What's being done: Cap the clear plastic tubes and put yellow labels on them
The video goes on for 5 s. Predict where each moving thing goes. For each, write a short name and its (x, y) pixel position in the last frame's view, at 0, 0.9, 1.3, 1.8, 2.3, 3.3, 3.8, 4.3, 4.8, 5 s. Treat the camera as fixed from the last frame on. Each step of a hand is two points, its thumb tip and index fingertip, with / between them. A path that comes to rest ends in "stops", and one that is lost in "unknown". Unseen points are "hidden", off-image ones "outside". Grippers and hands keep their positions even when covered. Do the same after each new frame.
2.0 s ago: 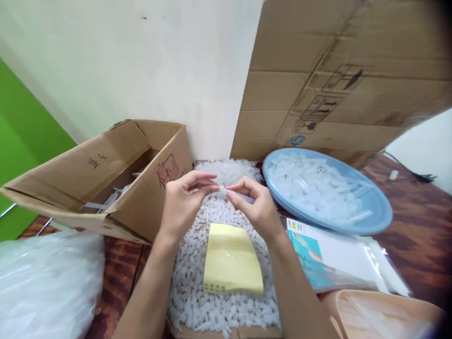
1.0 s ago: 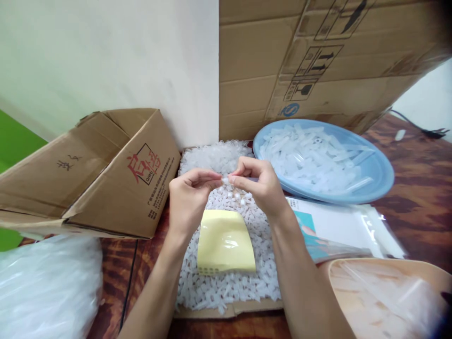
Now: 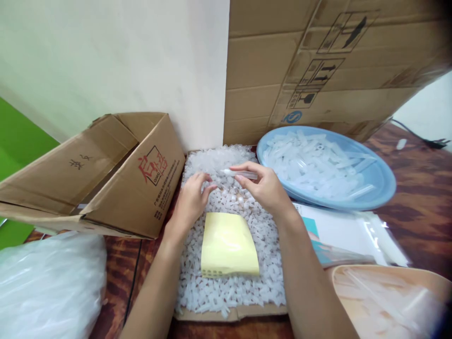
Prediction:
yellow label sheet: (230, 245) (230, 245) (230, 245) (230, 245) (230, 245) (230, 245) (230, 245) (228, 222) (196, 175) (198, 177)
clear plastic tube: (240, 173) (236, 176) (231, 178) (225, 176) (226, 175) (242, 173) (248, 161) (301, 161) (238, 182) (235, 183)
clear plastic cap: (207, 185) (212, 176) (215, 180) (212, 176) (219, 185) (233, 186) hidden hidden hidden hidden
left hand: (215, 185)/(214, 184) (218, 179)/(220, 173) (222, 182)/(224, 178) (215, 179)/(217, 173) (225, 187)/(227, 194) (244, 187)/(241, 198) (241, 199)/(235, 195) (234, 219)/(227, 214) (203, 165)/(200, 168) (203, 165)/(192, 164)
right hand: (235, 176)/(229, 170) (232, 179)/(233, 172) (226, 180)/(228, 175) (224, 172)/(228, 169) (226, 172)/(222, 165) (243, 169)/(237, 160) (235, 156)/(244, 159) (269, 147)/(264, 159) (212, 186)/(215, 191) (208, 185)/(215, 193)

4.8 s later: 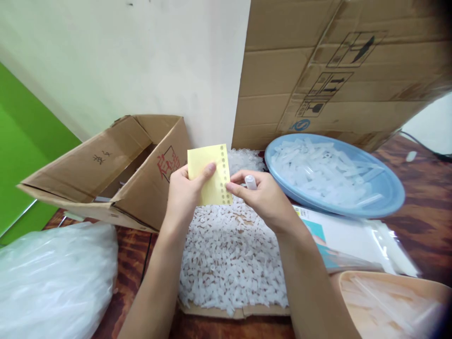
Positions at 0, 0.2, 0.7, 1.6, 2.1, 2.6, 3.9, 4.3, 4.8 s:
yellow label sheet: (210, 174) (212, 176) (229, 162) (234, 183) (231, 173) (230, 175) (218, 171) (218, 171) (223, 172)
clear plastic tube: (250, 183) (247, 183) (263, 177) (260, 178) (258, 180) (258, 180) (241, 188) (248, 184) (254, 181)
left hand: (219, 165)/(213, 169) (218, 165)/(206, 164) (234, 179)/(237, 158) (233, 178)/(234, 180) (227, 179)/(228, 181) (229, 180)/(230, 184) (240, 183)/(236, 181) (238, 189)/(250, 178) (249, 193)/(258, 165)
right hand: (225, 185)/(228, 190) (222, 184)/(227, 192) (237, 172)/(236, 176) (238, 175)/(233, 181) (236, 177)/(232, 183) (236, 177)/(232, 184) (235, 187)/(226, 188) (230, 181)/(225, 186) (233, 174)/(226, 178)

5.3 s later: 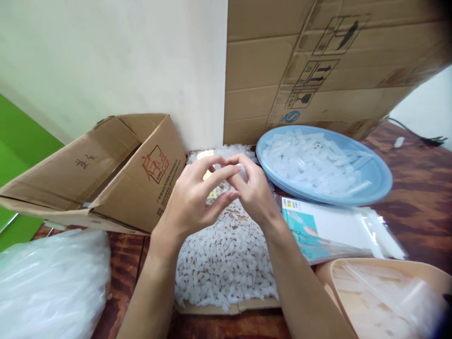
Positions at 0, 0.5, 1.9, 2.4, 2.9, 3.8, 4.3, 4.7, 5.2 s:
yellow label sheet: (208, 172) (202, 195) stops
clear plastic tube: hidden hidden hidden hidden (278, 148) (230, 164) (224, 166) (248, 169) (235, 183)
left hand: (238, 193)/(240, 170) (234, 191)/(235, 158) (231, 219)/(234, 215) (233, 223)/(230, 215) (223, 193)/(222, 201) (210, 169)/(210, 186) (208, 160)/(205, 188) (210, 178)/(209, 195) (215, 187)/(216, 183)
right hand: (223, 171)/(223, 172) (252, 151)/(240, 187) unknown

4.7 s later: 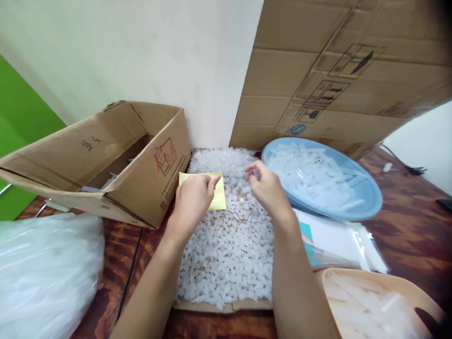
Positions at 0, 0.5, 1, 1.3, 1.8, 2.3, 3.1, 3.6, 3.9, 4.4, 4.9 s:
clear plastic tube: (255, 173) (239, 185) (249, 171) (244, 170) (247, 166) (245, 167) (243, 170) (253, 167) (246, 169) (252, 167) (248, 203)
left hand: (218, 177)/(214, 194) (222, 187)/(222, 183) (223, 181)/(230, 184) (226, 178)/(221, 188) (224, 174)/(221, 168) (224, 168)/(217, 163) (222, 169)/(220, 162) (219, 167)/(218, 160) (221, 169)/(220, 160) (222, 171)/(219, 161) (226, 173)/(231, 167)
right hand: (248, 178)/(244, 174) (231, 187)/(232, 187) (239, 173)/(237, 160) (236, 165)/(237, 166) (249, 162)/(252, 161) (241, 169)/(249, 170) (242, 173)/(249, 180) (252, 166)/(260, 169) (247, 169)/(256, 174) (253, 161)/(255, 163) (230, 167)/(228, 177)

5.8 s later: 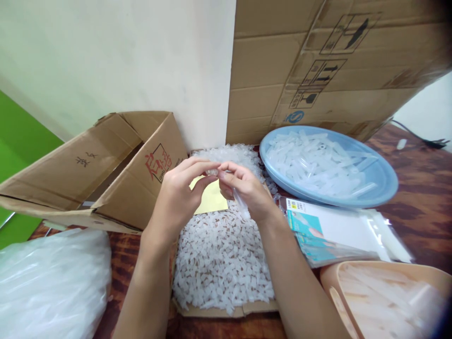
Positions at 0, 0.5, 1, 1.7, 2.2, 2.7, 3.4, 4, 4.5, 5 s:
clear plastic tube: (240, 202) (242, 203) (242, 203) (251, 202) (251, 210) (259, 222) (257, 216) (266, 220) (261, 211) (257, 217)
clear plastic cap: (214, 174) (214, 174) (214, 174) hidden hidden (176, 202) (185, 197) (187, 198) (183, 188) (196, 195)
small clear plastic piece: hidden hidden hidden (228, 173) (221, 179) (225, 178) (227, 174) (230, 176) (226, 177) (219, 181)
left hand: (216, 174)/(226, 167) (217, 176)/(226, 168) (216, 176)/(225, 168) (206, 168)/(216, 160) (221, 179)/(223, 176) (218, 177)/(221, 175) (221, 173)/(225, 171) (223, 177)/(226, 170) (224, 177)/(208, 140) (244, 190)/(231, 128)
right hand: (217, 171)/(218, 177) (218, 172)/(221, 176) (219, 171)/(221, 180) (230, 172)/(230, 173) (223, 175)/(223, 176) (230, 171)/(224, 173) (232, 168)/(233, 171) (233, 167)/(230, 175) (228, 166)/(229, 172) (220, 175)/(220, 178)

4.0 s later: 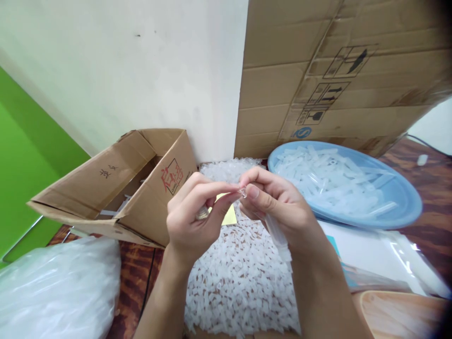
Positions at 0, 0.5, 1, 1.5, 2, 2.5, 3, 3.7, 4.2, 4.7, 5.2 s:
clear plastic tube: (278, 237) (273, 229) (270, 234) (266, 239) (267, 252) hidden hidden (254, 213) (256, 212) stops
clear plastic cap: (203, 213) (200, 203) (213, 211) (218, 220) (220, 224) (210, 223) (202, 218) hidden hidden hidden hidden
small clear plastic piece: (242, 193) (238, 193) (232, 197) (224, 209) (218, 207) (211, 206) (204, 205) (221, 188) hidden hidden hidden
left hand: (236, 193)/(239, 187) (237, 194)/(223, 161) (256, 207)/(246, 154) (264, 233)/(255, 158) (277, 254)/(261, 155) (279, 277)/(258, 166) (262, 250)/(227, 148) (220, 176)/(225, 184) (208, 169)/(210, 176) (219, 176)/(214, 170) (237, 195)/(240, 178)
right hand: (246, 185)/(242, 192) (241, 184)/(241, 189) (233, 192)/(233, 194) (223, 203)/(224, 210) (217, 205)/(219, 213) (212, 199)/(213, 207) (201, 216)/(205, 210) (217, 195)/(224, 193) (222, 201)/(225, 206) (234, 183)/(232, 179) (239, 175)/(240, 183)

